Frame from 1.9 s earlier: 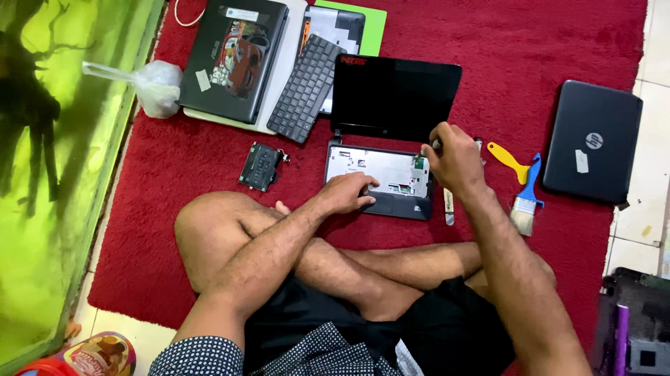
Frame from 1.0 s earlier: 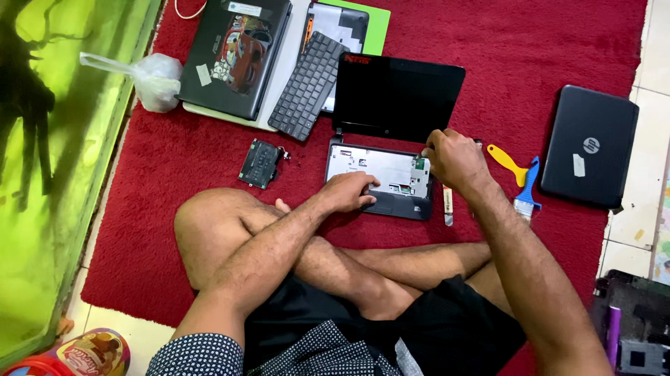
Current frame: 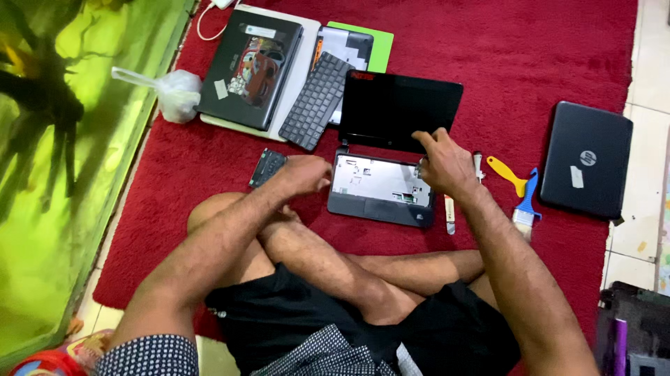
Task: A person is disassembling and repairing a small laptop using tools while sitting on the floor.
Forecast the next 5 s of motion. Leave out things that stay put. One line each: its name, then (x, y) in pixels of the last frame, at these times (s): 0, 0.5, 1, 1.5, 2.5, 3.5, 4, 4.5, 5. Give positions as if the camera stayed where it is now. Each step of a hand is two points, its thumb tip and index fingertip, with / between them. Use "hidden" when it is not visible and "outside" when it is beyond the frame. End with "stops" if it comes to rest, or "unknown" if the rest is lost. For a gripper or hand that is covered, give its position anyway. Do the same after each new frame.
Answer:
black and silver screwdriver: (422, 165) (420, 167) (422, 167) (423, 168) (422, 166) hidden hidden (428, 152) (439, 192)
left hand: (329, 184)/(331, 178) (309, 168)/(310, 165) (307, 168)/(306, 170) (316, 171)/(309, 167) (369, 196)/(372, 194) (370, 204)/(369, 201) (370, 204)/(368, 200) (372, 200)/(368, 200) (384, 197)/(385, 194)
right hand: (424, 156)/(422, 147) (423, 158)/(420, 143) (422, 161)/(413, 133) (428, 160)/(424, 145) (422, 158)/(419, 143) (421, 158)/(416, 140) (417, 162)/(414, 148) (424, 160)/(427, 131) (427, 187)/(451, 178)

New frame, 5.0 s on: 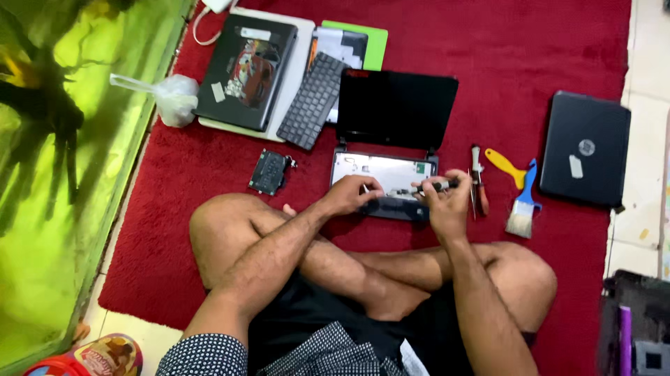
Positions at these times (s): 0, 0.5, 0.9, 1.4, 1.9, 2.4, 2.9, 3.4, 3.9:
black and silver screwdriver: (435, 187) (426, 181) (419, 181) (418, 182) (421, 181) (466, 171) (445, 165) (432, 162) (423, 162)
left hand: (382, 194)/(382, 191) (380, 190)/(380, 186) (377, 188)/(378, 186) (376, 189)/(377, 189) (380, 193)/(382, 188) (364, 185)/(364, 172) (366, 192)/(367, 182) stops
right hand: (424, 183)/(447, 172) (426, 175)/(447, 165) (421, 177)/(436, 165) (417, 178)/(432, 166) (417, 180)/(434, 164) (464, 165)/(483, 161) (439, 162)/(450, 157) (425, 163)/(429, 157) (426, 162)/(420, 149)

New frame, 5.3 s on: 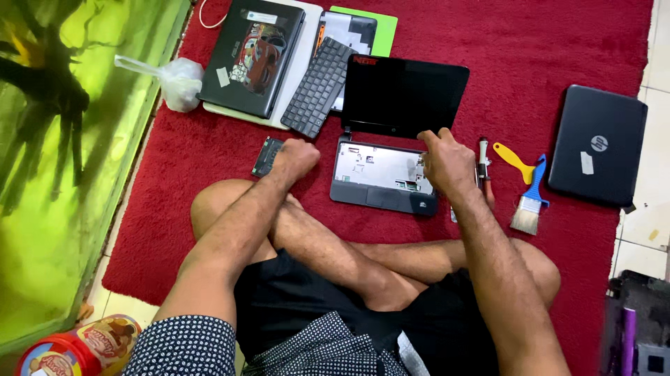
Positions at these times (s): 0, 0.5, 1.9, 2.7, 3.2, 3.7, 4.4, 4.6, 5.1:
black and silver screwdriver: (423, 159) (426, 161) (419, 181) (386, 142) (378, 141) (375, 145) stops
left hand: (308, 157)/(307, 159) (325, 157)/(316, 157) (374, 196)/(374, 186) (366, 194)/(368, 175) (365, 200)/(367, 179) (317, 168)/(318, 167) (305, 159)/(306, 160) (303, 160)/(305, 162) (322, 157)/(316, 157)
right hand: (427, 158)/(421, 138) (430, 160)/(423, 136) (410, 180)/(428, 172) (384, 143)/(389, 135) (376, 142)/(378, 133) (375, 142)/(376, 130) (375, 141)/(371, 109) (377, 141)/(373, 104) (376, 139)/(373, 120)

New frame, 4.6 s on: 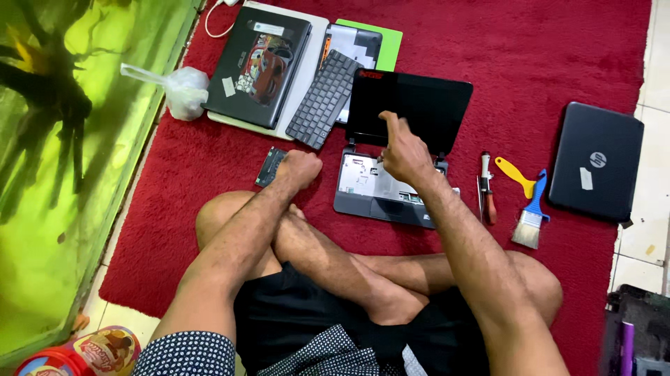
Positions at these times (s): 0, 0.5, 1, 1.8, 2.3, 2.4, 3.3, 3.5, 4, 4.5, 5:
black and silver screwdriver: (382, 157) (380, 156) (379, 156) (381, 157) (382, 158) (383, 158) (427, 201) (416, 193) (417, 192) (411, 192) (374, 149)
left hand: (308, 169)/(309, 170) (328, 167)/(322, 166) (350, 178)/(345, 179) (351, 183)/(350, 182) (352, 183)/(350, 183) (352, 183)/(350, 182) (374, 199)/(373, 197) (372, 199)/(375, 192) (371, 196)/(372, 190) (366, 200)/(369, 190) (343, 192)/(348, 175)
right hand: (385, 152)/(381, 117) (383, 151)/(381, 131) (382, 151)/(380, 135) (379, 150)/(377, 132) (385, 157)/(385, 144) (387, 160)/(387, 144) (418, 197)/(441, 188) (417, 191)/(441, 182) (419, 189)/(441, 185) (407, 190)/(428, 183) (369, 151)/(380, 138)

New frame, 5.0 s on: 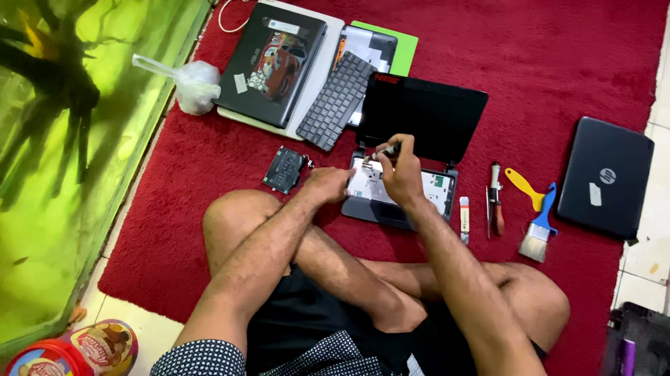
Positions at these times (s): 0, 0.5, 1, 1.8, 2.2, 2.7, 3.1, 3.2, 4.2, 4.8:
black and silver screwdriver: (385, 153) (372, 145) (370, 142) (392, 135) (378, 139) (371, 140) (389, 133) (389, 133) (371, 139) (367, 141)
left hand: (350, 194)/(355, 178) (353, 192)/(353, 183) (355, 188)/(353, 181) (354, 154)/(358, 151) (352, 171)/(362, 144) (348, 170)/(362, 147) (353, 159)/(355, 151) (352, 157)/(355, 152) (347, 165)/(359, 146) (344, 167)/(360, 149)
right hand: (380, 155)/(392, 143) (366, 150)/(373, 138) (366, 147)/(372, 135) (389, 135)/(406, 119) (377, 141)/(386, 125) (370, 143)/(376, 128) (387, 132)/(403, 117) (387, 132)/(403, 118) (367, 143)/(373, 130) (362, 146)/(366, 135)

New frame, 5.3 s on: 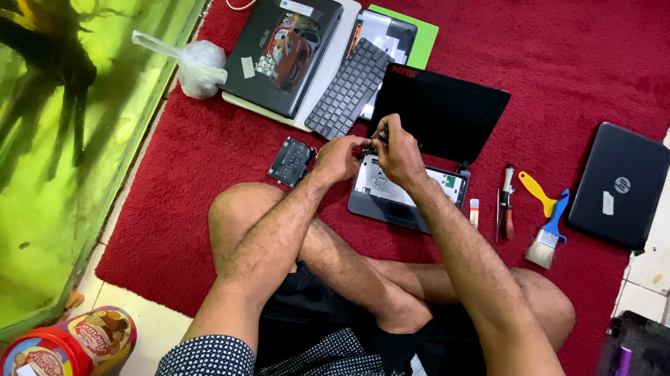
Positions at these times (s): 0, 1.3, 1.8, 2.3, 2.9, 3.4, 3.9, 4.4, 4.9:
black and silver screwdriver: (380, 138) (368, 148) hidden hidden hidden hidden hidden (366, 149) (412, 142)
left hand: (353, 161)/(371, 144) (340, 143)/(347, 137) (321, 166)/(319, 165) (328, 161)/(326, 163) (336, 164)/(331, 158) (350, 157)/(348, 157) (351, 184)/(347, 183) (359, 176)/(352, 179) (369, 167)/(369, 161)
right hand: (375, 141)/(379, 130) (369, 142)/(372, 141) (369, 145)/(367, 132) (373, 144)/(371, 128) (368, 144)/(364, 121) (370, 144)/(365, 125) (362, 144)/(360, 126) (370, 146)/(363, 123) (398, 142)/(414, 134)

